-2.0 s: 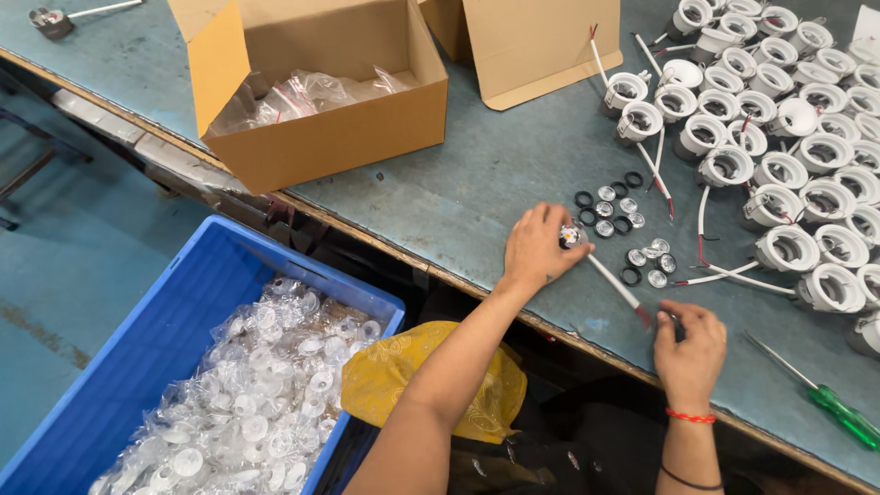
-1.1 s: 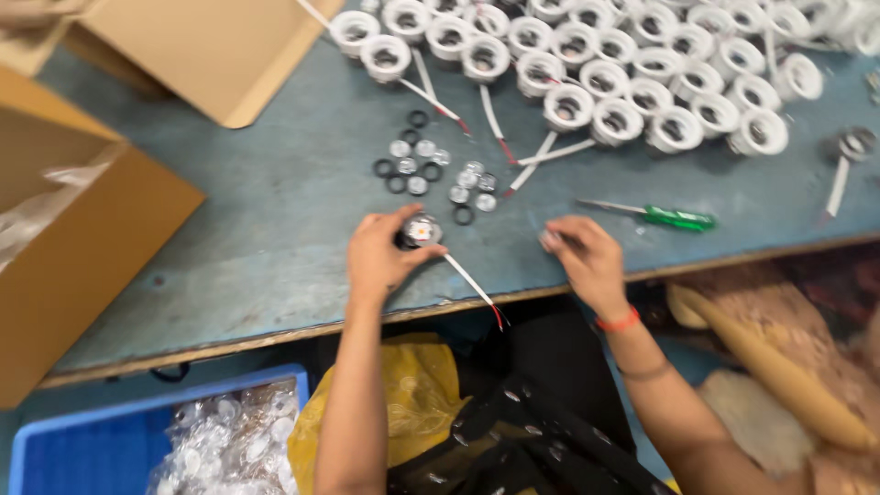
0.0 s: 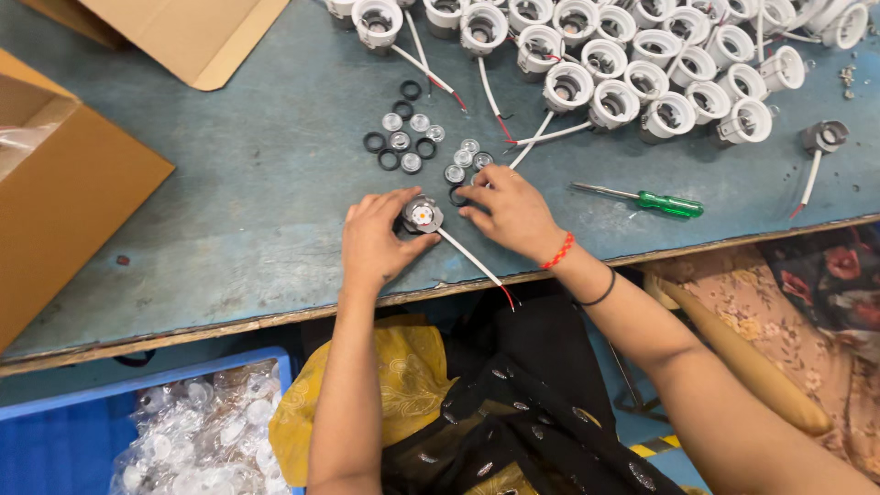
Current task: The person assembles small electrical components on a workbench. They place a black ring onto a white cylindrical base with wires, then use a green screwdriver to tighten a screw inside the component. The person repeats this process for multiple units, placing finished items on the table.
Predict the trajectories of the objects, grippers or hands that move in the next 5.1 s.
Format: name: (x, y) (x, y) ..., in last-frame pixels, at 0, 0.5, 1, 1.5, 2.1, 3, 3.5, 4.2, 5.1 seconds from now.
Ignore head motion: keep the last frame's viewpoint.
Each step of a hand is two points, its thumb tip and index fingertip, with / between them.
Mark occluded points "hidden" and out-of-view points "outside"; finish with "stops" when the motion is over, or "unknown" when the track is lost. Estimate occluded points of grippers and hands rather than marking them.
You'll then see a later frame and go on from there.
small clear lens: (498, 194) (498, 194) (489, 197) (429, 211) (416, 215) (430, 209) (450, 212) (435, 212) (438, 210)
black plastic ring: (459, 197) (489, 229) stops
right hand: (464, 215)/(460, 195) (501, 206)/(503, 190) (486, 203)/(487, 189) (435, 207)/(437, 198) (430, 206)/(414, 199) (450, 226)/(425, 214) (476, 207)/(461, 185) (505, 211)/(513, 197) (509, 213)/(516, 200)

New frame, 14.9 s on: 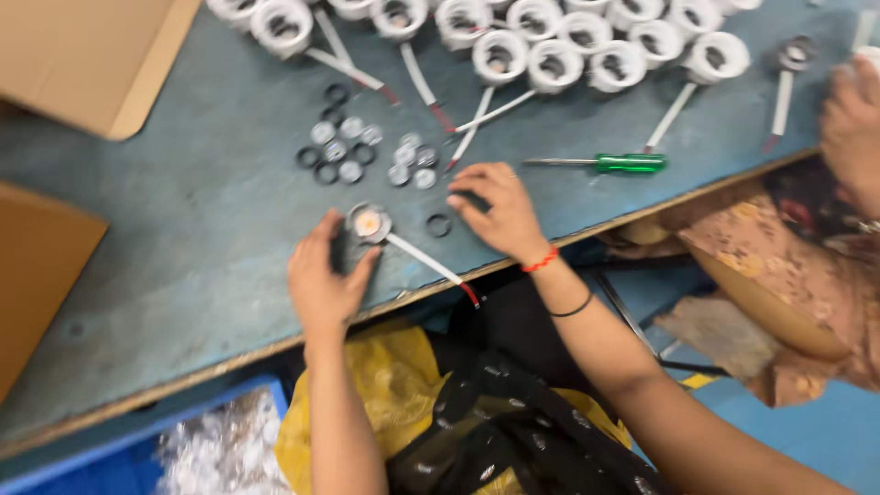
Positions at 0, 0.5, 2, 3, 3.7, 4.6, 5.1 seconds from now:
grey LED module with white wire: (367, 224) (364, 222) (370, 224) (372, 223) (376, 223) stops
small clear lens: (367, 223) (364, 219) (369, 223) (372, 222) (376, 221) stops
black plastic ring: (437, 224) (437, 224) (435, 207) (436, 205) (441, 204) (416, 201) (382, 219)
left hand: (376, 252)/(333, 214) (374, 248)/(333, 210) (384, 250)/(355, 204) (388, 249)/(357, 203) (391, 250)/(361, 203) (397, 248)/(363, 187) (395, 249)/(359, 188)
right hand: (453, 202)/(455, 189) (450, 197)/(449, 183) (443, 197)/(442, 189) (437, 218)/(438, 195) (442, 224)/(441, 208) (425, 221)/(423, 209) (396, 234)/(391, 222)

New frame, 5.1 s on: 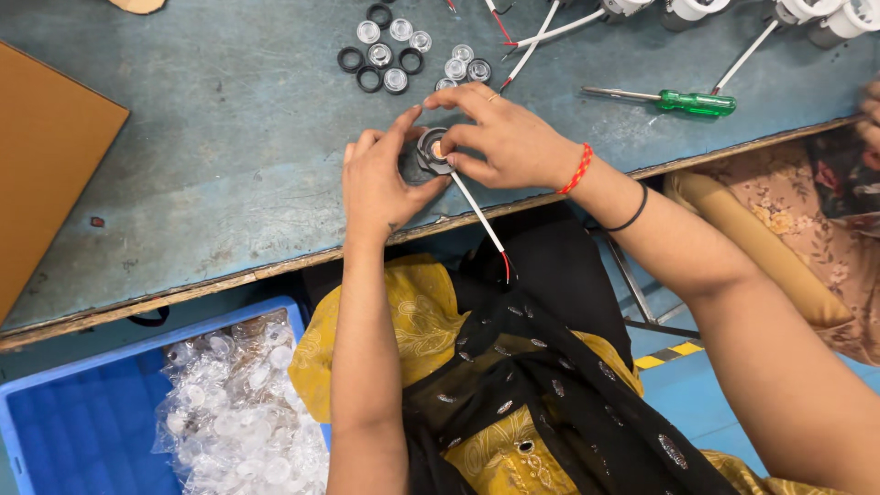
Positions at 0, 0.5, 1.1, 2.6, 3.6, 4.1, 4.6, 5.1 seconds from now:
left hand: (445, 182)/(417, 107) (447, 182)/(422, 110) (450, 180)/(424, 109) (450, 177)/(422, 114) (450, 179)/(424, 119) (449, 180)/(424, 120) (448, 181)/(422, 122) (448, 182)/(423, 131)
right hand: (452, 164)/(450, 150) (460, 160)/(439, 140) stops

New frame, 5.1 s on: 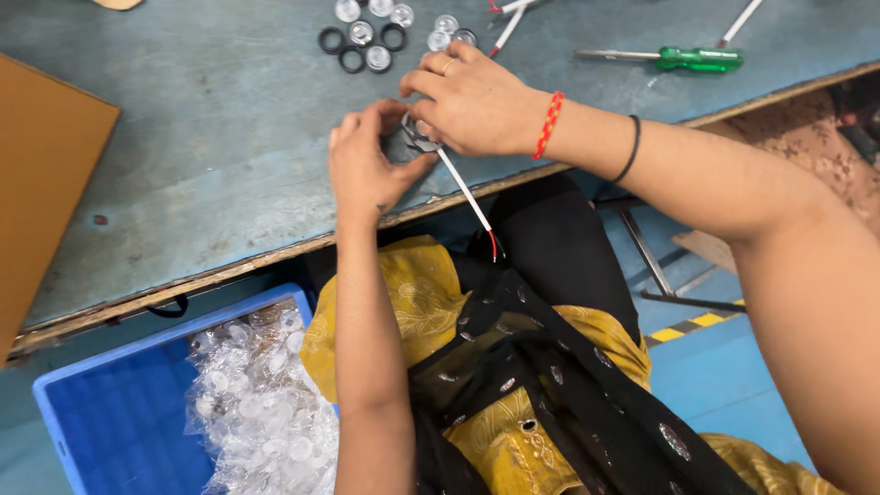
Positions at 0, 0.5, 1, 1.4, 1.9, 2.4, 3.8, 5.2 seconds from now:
grey LED module with white wire: (419, 132) (424, 126) (423, 124) (422, 120) (423, 131) (443, 72) outside outside
small clear lens: hidden (425, 123) (426, 122) (424, 118) (423, 130) (443, 71) hidden outside
black plastic ring: (424, 126) (425, 123) (426, 122) (423, 118) (423, 130) (443, 71) outside outside
green-handled screwdriver: (661, 58) (661, 58) (661, 58) (661, 58) (669, 56) (600, 99) (614, 75) (632, 58)
left hand: (433, 160)/(402, 109) (435, 159)/(401, 113) (437, 155)/(402, 111) (436, 153)/(403, 108) (437, 158)/(404, 105) (403, 54)/(447, 36) outside outside
right hand: (428, 133)/(425, 113) (434, 134)/(435, 111) (434, 129)/(433, 109) (431, 126)/(431, 104) (671, 66)/(682, 35) (606, 131)/(589, 109) (605, 100)/(599, 77) (607, 81)/(609, 51)

